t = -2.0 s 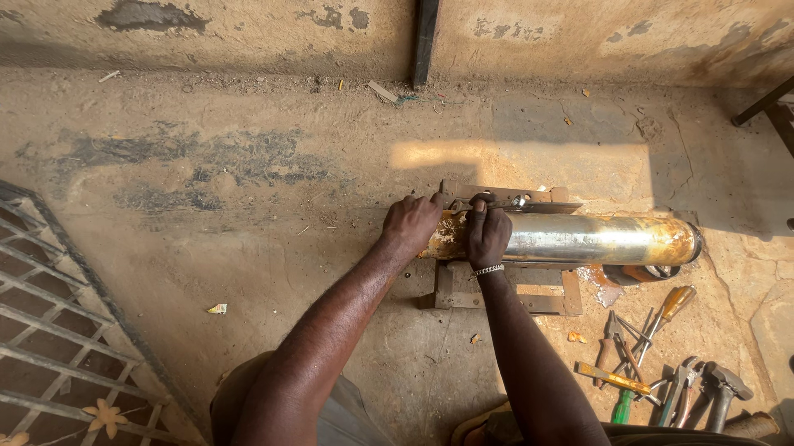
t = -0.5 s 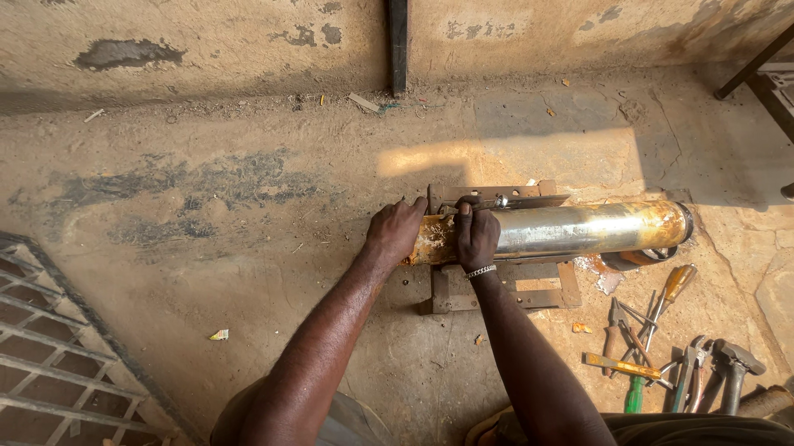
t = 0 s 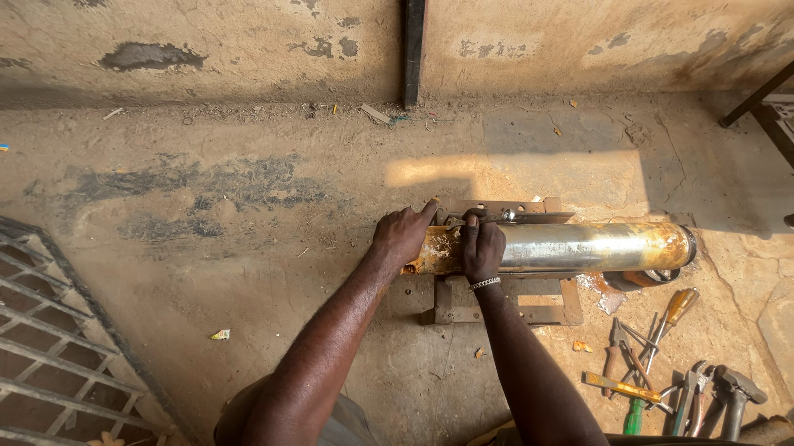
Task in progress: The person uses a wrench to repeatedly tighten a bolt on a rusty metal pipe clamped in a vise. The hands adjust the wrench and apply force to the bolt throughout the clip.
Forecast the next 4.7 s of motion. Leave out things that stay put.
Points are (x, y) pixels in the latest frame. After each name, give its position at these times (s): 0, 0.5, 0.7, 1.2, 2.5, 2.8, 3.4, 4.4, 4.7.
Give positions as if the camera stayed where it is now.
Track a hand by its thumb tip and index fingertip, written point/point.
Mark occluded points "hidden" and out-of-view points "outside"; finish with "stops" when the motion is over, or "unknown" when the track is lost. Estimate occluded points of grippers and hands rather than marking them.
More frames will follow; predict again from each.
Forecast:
silver combination wrench: (479, 217) (487, 217) (488, 216) (487, 216) (486, 193) (472, 242) (455, 232) (447, 216) (450, 210)
left hand: (410, 235)/(430, 201) (419, 227)/(438, 194) (421, 230)/(439, 194) (422, 229)/(443, 201) (397, 206)/(404, 227) (398, 210)/(406, 223) (413, 212)/(423, 224) (419, 215)/(425, 224) (429, 213)/(429, 220)
right hand: (475, 218)/(468, 218) (482, 212)/(471, 215) (484, 210)/(475, 214) (483, 210)/(474, 215) (479, 184)/(471, 182) (466, 230)/(458, 230) (442, 225)/(446, 228) (439, 213)/(444, 218) (440, 211)/(443, 215)

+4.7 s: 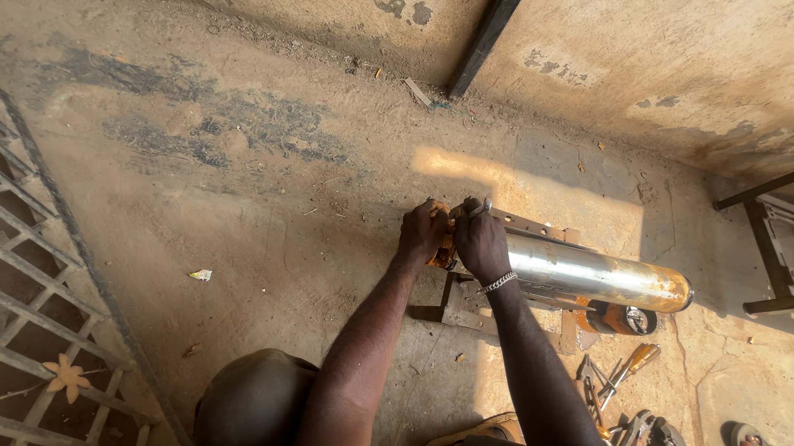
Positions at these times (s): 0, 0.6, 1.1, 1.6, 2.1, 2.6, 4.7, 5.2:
silver combination wrench: (470, 213) (466, 222) (457, 212) (461, 194) (467, 202) (468, 206) hidden hidden
left hand: (445, 209)/(440, 216) (458, 231)/(443, 228) (449, 219)/(437, 215) (436, 224)/(425, 223) (439, 222)/(432, 208) (456, 227)/(442, 225) unknown
right hand: (460, 211)/(461, 215) (493, 236)/(538, 213) (458, 132)/(487, 109) (472, 150)/(463, 151) (472, 165)/(463, 176) (469, 173)/(489, 154) unknown

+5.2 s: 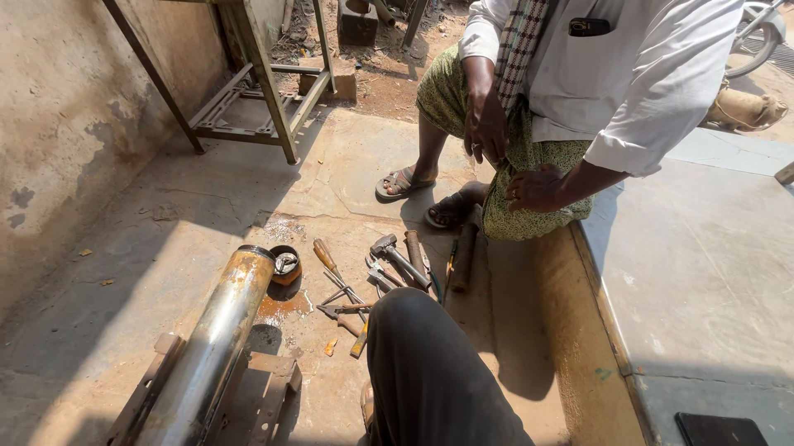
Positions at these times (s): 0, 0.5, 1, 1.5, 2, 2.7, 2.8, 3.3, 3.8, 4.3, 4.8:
silver combination wrench: hidden outside outside outside outside (138, 439) outside (133, 434) outside outside outside
rusty steel cylindrical pipe: hidden (197, 383) (220, 355) (221, 353) (225, 351) (221, 356) (222, 354) (224, 351) (221, 352) (225, 346) (227, 344)

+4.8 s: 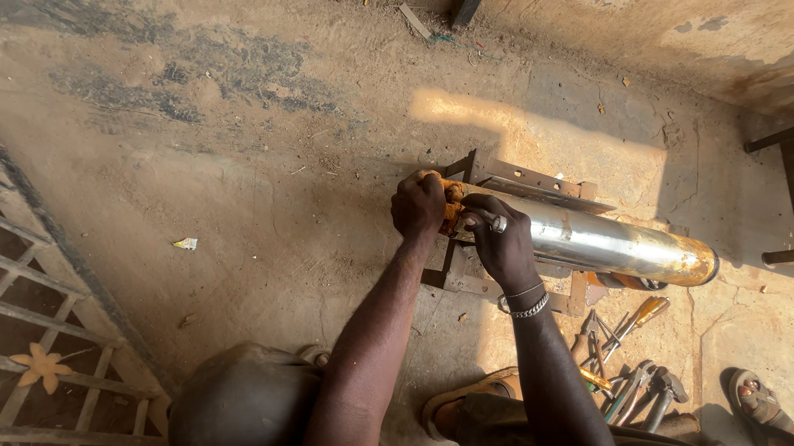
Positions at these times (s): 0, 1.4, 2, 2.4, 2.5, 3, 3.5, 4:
silver combination wrench: (479, 216) (496, 190) (488, 184) (469, 148) (470, 149) (453, 145) (492, 216) (467, 152)
left hand: (427, 172)/(429, 178) (432, 174)/(436, 186) (432, 173)/(437, 188) (431, 176)/(435, 197) (431, 176)/(437, 190) (428, 178)/(434, 191) (433, 173)/(439, 187) (437, 173)/(440, 177)
right hand: (464, 212)/(465, 201) (494, 179)/(484, 185) (482, 176)/(481, 191) (468, 124)/(464, 157) (469, 127)/(464, 159) (457, 119)/(453, 147) (489, 192)/(482, 195) (467, 124)/(463, 155)

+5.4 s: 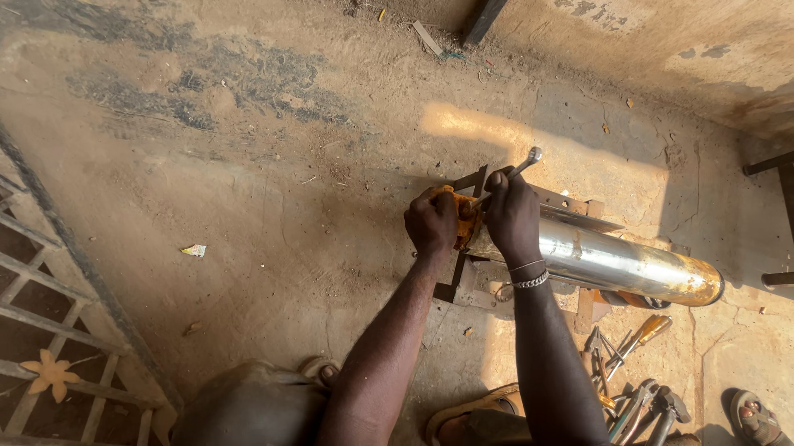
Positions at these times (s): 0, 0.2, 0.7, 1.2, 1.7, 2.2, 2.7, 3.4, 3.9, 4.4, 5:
silver combination wrench: (505, 180) (495, 169) (507, 179) (496, 171) (508, 163) (492, 176) (481, 163) (517, 196) (501, 189) (474, 165) (483, 158)
left hand: (441, 192)/(449, 206) (442, 192)/(448, 199) (434, 192)/(440, 198) (438, 191)/(442, 195) (437, 191)/(441, 188) (437, 189)/(443, 194) (434, 192)/(438, 185) (438, 192)/(441, 192) (439, 190)/(445, 192) (439, 191)/(443, 200) (439, 190)/(445, 190)
right hand: (498, 175)/(492, 190) (491, 157)/(483, 180) (502, 171)/(488, 180) (492, 170)/(487, 180) (503, 158)/(491, 168) (482, 175)/(480, 186) (477, 150)/(470, 168) (507, 185)/(498, 188) (488, 190)/(484, 199) (468, 149)/(466, 179) (479, 135)/(468, 160)

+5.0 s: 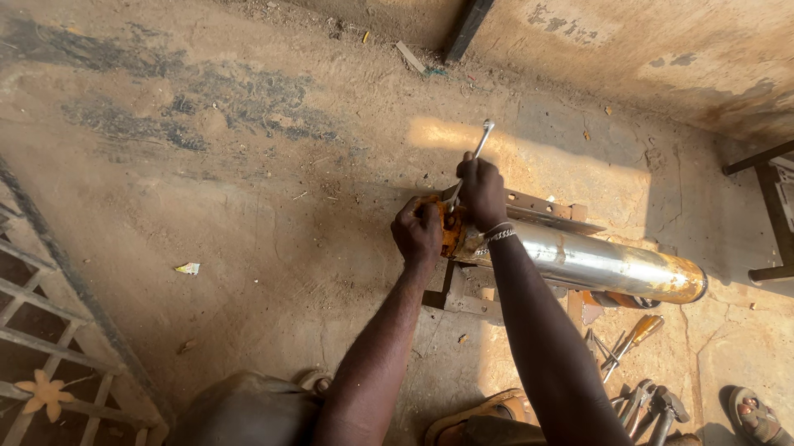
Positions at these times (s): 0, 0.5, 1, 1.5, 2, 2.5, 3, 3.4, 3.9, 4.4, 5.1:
silver combination wrench: (469, 168) (492, 232) (481, 180) (441, 174) (497, 214) (471, 167) (489, 245) (461, 176) (491, 242) (475, 178) (466, 178)
right hand: (464, 146)/(455, 171) (485, 215)/(476, 217) (469, 177)/(463, 198) (441, 169)/(442, 188) (485, 203)/(477, 208) (471, 149)/(464, 180) (479, 227)/(470, 231) (465, 160)/(458, 187) (487, 226)/(476, 225) (473, 167)/(463, 188) (457, 173)/(457, 188)

